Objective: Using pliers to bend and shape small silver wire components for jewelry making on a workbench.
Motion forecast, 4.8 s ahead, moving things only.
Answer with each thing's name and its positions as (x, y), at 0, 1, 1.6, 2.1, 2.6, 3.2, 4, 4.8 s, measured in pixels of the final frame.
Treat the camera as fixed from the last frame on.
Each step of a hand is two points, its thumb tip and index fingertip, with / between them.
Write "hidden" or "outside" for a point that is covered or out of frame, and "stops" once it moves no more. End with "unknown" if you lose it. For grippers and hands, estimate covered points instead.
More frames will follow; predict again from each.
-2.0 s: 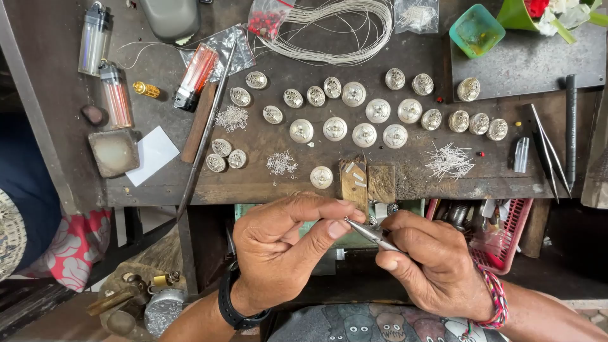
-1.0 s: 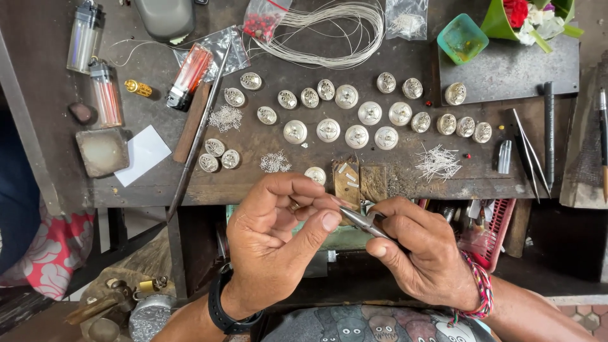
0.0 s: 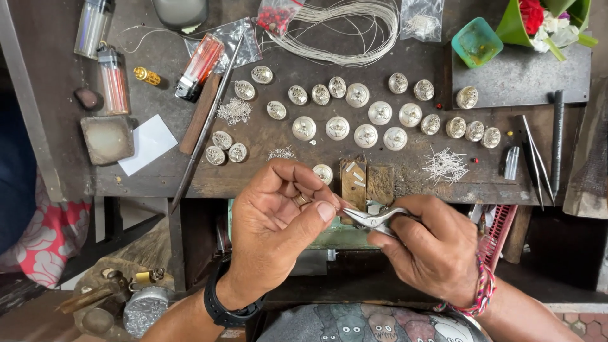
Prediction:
steel needle-nose pliers: (370, 221) (365, 222) (364, 221) (366, 221) (366, 220) (366, 219) (417, 211) (536, 210)
left hand: (330, 204)/(319, 187) (327, 206)/(316, 187) (327, 206)/(316, 187) (328, 204)/(317, 190) (330, 202)/(315, 189) (328, 203)/(314, 189) (262, 164)/(261, 162) (408, 257)/(395, 250)
right hand: (371, 239)/(396, 226) (370, 229)/(400, 225) (370, 230)/(397, 227) (372, 229)/(404, 227) (373, 228)/(401, 228) (368, 227)/(402, 231) (414, 230)/(441, 219) (560, 245)/(565, 257)

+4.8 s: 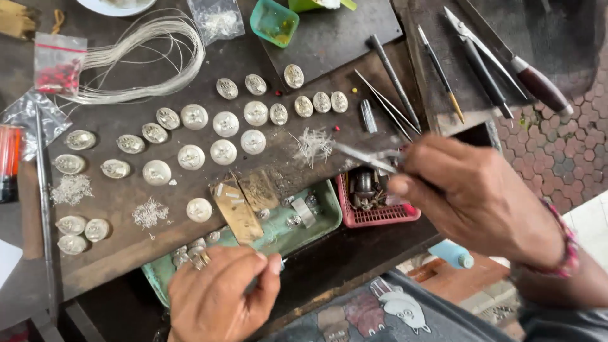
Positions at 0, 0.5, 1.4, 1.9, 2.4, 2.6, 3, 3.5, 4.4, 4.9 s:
steel needle-nose pliers: (372, 161) (325, 141) (310, 138) (238, 223) (248, 227) (268, 228) (299, 243) (305, 248) (283, 196) (233, 242)
small silver wire piece: hidden hidden (274, 129) hidden hidden hidden hidden hidden hidden (193, 238)
left hand: (277, 261)/(259, 260) (263, 244)/(253, 257) (251, 245)/(242, 257) (204, 247)/(172, 214) (212, 254)/(213, 235) (219, 268)/(225, 239) (275, 266)/(270, 247) (277, 272)/(275, 243) (243, 250)/(246, 249) (164, 261)/(170, 252)
right hand: (397, 186)/(413, 191) (353, 161)/(374, 146) (334, 158)/(365, 155) (266, 239)/(277, 221) (280, 234)/(302, 221) (289, 231)/(311, 216) (313, 242)/(316, 245) (313, 240)/(294, 239) (308, 214)/(308, 216) (248, 253)/(280, 263)

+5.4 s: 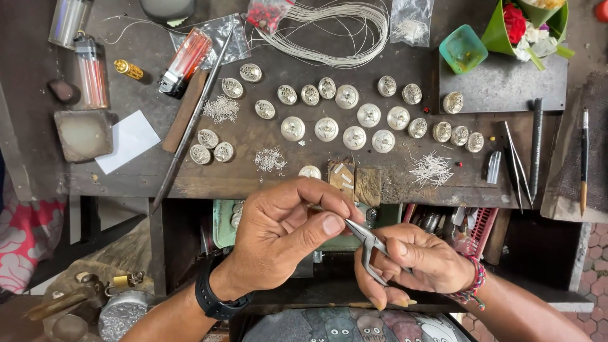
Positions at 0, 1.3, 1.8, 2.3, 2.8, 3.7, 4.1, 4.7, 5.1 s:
steel needle-nose pliers: (368, 237) (364, 233) (368, 237) (366, 238) (364, 239) (368, 229) (366, 230) (391, 241) (393, 240)
small silver wire piece: (346, 219) (340, 221) (343, 224) (342, 225) (341, 227) (344, 219) (341, 219) (357, 231) (360, 231)
left hand: (339, 219)/(346, 215) (333, 225)/(339, 219) (336, 225)/(343, 222) (335, 231)/(340, 223) (334, 231)/(339, 225) (344, 226)/(350, 216) (342, 225)/(347, 217) (352, 229)/(357, 224) (354, 227)/(370, 223)
right hand: (393, 247)/(398, 271) (374, 256)/(382, 242) (395, 255)/(390, 277) (378, 260)/(384, 250) (377, 258)/(391, 262) (374, 251)/(392, 235) (370, 247)/(390, 234) (413, 259)/(432, 260) (423, 256)/(437, 258)

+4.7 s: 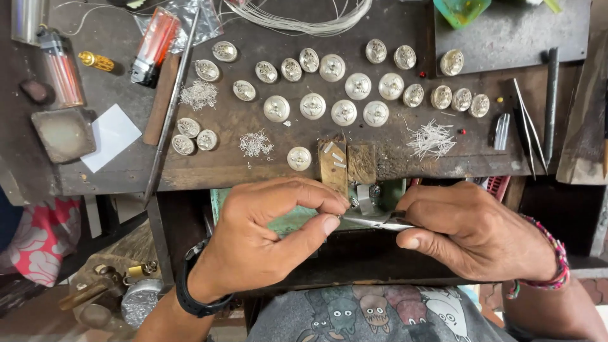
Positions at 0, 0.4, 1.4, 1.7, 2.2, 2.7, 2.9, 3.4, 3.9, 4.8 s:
steel needle-nose pliers: (382, 223) (384, 222) (365, 223) (360, 222) (356, 221) (357, 220) (351, 215) (351, 221) (348, 218) (360, 219)
small silver wire piece: (342, 217) (346, 216) (334, 209) (332, 207) (329, 207) (330, 204) (322, 202) (321, 205) (319, 202) (324, 200)
left hand: (334, 216)/(338, 210) (334, 213)/(353, 208) (327, 218)/(338, 205) (326, 215)/(331, 204) (324, 212)/(329, 205) (317, 214)/(330, 202) (310, 205)/(322, 198) (304, 198)/(316, 198) (307, 195)/(322, 197) (309, 206)/(324, 192)
right hand: (405, 242)/(427, 241) (416, 238)/(433, 238) (383, 245)/(397, 246) (375, 247)/(387, 244) (369, 246)/(377, 243) (371, 244)/(379, 242) (367, 239)/(380, 235) (376, 246)/(367, 265) (367, 240)/(368, 260) (388, 236)/(402, 256)

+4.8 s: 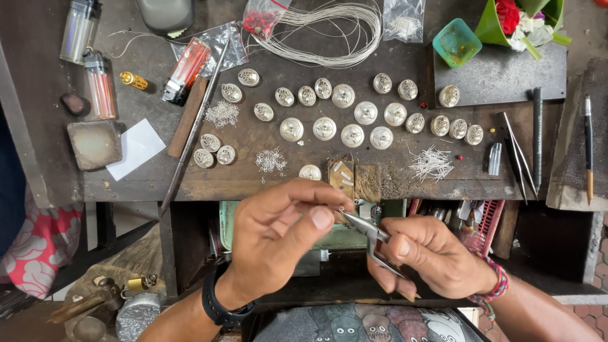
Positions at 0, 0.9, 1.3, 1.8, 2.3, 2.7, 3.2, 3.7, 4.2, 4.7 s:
steel needle-nose pliers: (370, 230) (370, 235) (367, 235) (360, 238) (356, 238) (353, 235) (355, 224) (357, 222) (348, 229) (347, 227)
small silver wire piece: (340, 209) (339, 219) (339, 219) (334, 219) (333, 221) (328, 221) (331, 210) (333, 205) (322, 211) (322, 208)
left hand: (330, 212)/(342, 201) (333, 207)/(338, 208) (331, 211)/(335, 209) (326, 214)/(328, 209) (323, 213)/(326, 208) (321, 213)/(325, 219) (320, 206)/(331, 207) (325, 206)/(334, 206) (315, 202)/(322, 211) (316, 201)/(323, 210)
right hand: (396, 244)/(408, 266) (395, 245)/(406, 274) (391, 246)/(407, 268) (378, 256)/(374, 279) (371, 260)/(370, 280) (372, 253)/(374, 277) (366, 246)/(369, 238) (369, 244)/(376, 241) (368, 246)/(344, 270) (366, 243)/(356, 270)

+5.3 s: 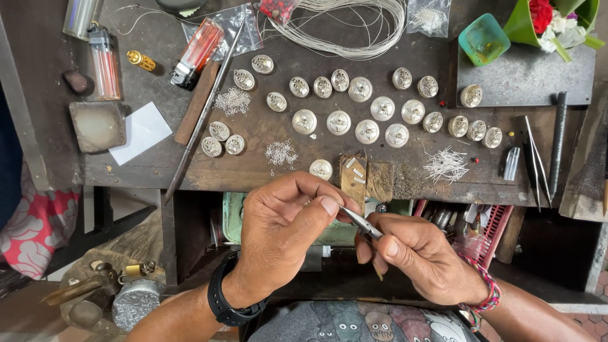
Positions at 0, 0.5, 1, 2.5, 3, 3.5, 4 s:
steel needle-nose pliers: (365, 225) (364, 225) (363, 226) (449, 225) (374, 220) (370, 221) (392, 230)
small silver wire piece: (340, 206) (341, 206) (340, 206) (396, 234) (351, 202) (346, 205) (363, 212)
left hand: (333, 201)/(342, 207) (335, 201)/(343, 208) (335, 201)/(342, 204) (385, 236)/(386, 240) (350, 207)/(352, 210) (347, 207)/(346, 211) (369, 221)/(372, 199)
right hand: (387, 243)/(382, 272) (385, 243)/(364, 272) (381, 242)/(372, 268) (400, 243)/(473, 214) (396, 249)/(394, 230) (392, 246)/(391, 235) (421, 252)/(397, 252)

